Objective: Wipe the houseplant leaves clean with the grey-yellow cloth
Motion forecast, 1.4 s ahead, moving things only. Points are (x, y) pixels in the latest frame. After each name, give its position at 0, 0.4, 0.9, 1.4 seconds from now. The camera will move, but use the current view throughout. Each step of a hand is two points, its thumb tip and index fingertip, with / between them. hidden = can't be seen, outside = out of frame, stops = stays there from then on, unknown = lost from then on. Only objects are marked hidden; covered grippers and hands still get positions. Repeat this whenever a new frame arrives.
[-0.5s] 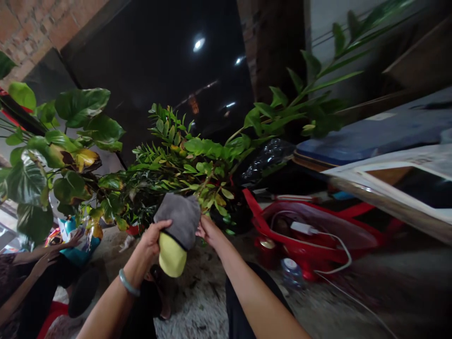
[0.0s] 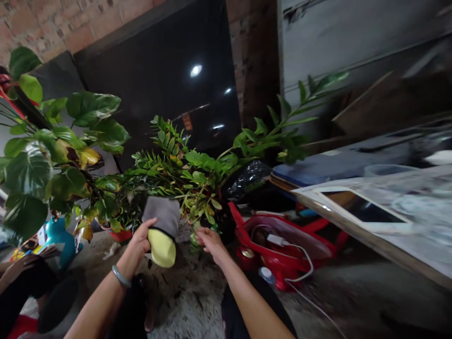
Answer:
grey-yellow cloth: (162, 229) (144, 252) (165, 298) (155, 287)
left hand: (158, 220)/(159, 218) (133, 244)/(139, 236) (167, 295)/(166, 290) (158, 289)/(155, 279)
right hand: (193, 229)/(196, 231) (183, 258)/(181, 253) (163, 286)/(169, 280) (155, 288)/(168, 280)

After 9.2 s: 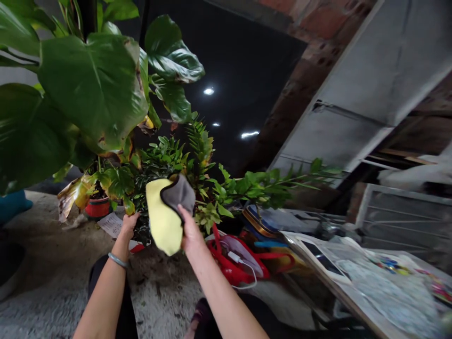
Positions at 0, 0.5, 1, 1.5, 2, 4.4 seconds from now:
grey-yellow cloth: (169, 212) (173, 199) (178, 216) (170, 259) (155, 272) (157, 215)
right hand: (176, 208)/(169, 212) (174, 205)/(175, 203) (185, 215)/(186, 213) (181, 238)/(179, 237) (161, 246)/(160, 249) (165, 213)/(164, 212)

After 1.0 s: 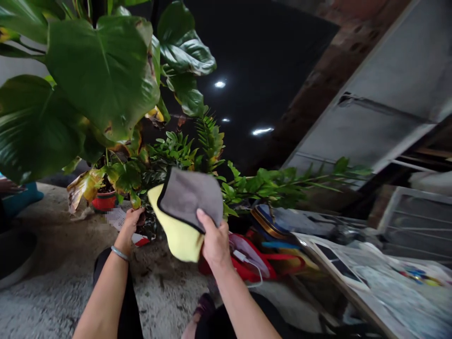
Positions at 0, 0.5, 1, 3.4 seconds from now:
grey-yellow cloth: (186, 212) (177, 254) (161, 265) (164, 210)
right hand: (193, 211)/(193, 210) (188, 235)/(185, 233) (168, 241)/(166, 244) (173, 209)/(171, 208)

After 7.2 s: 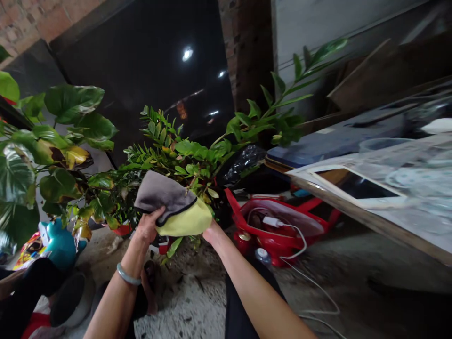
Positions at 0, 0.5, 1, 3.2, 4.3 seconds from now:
grey-yellow cloth: (172, 205) (157, 194) (148, 194) (181, 242) (196, 237)
left hand: (168, 210)/(165, 206) (152, 196)/(150, 195) (147, 197)/(144, 195) (177, 237)/(175, 235) (196, 242)/(196, 240)

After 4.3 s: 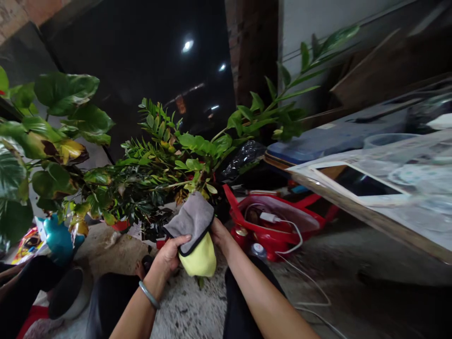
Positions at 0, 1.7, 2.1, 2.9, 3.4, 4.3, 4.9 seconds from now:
grey-yellow cloth: (194, 234) hidden (138, 186) (123, 243) (125, 231) (129, 205) (135, 190)
right hand: (195, 209)/(191, 213) (189, 213)/(189, 216) (191, 212)/(190, 214) (186, 213)/(187, 214) stops

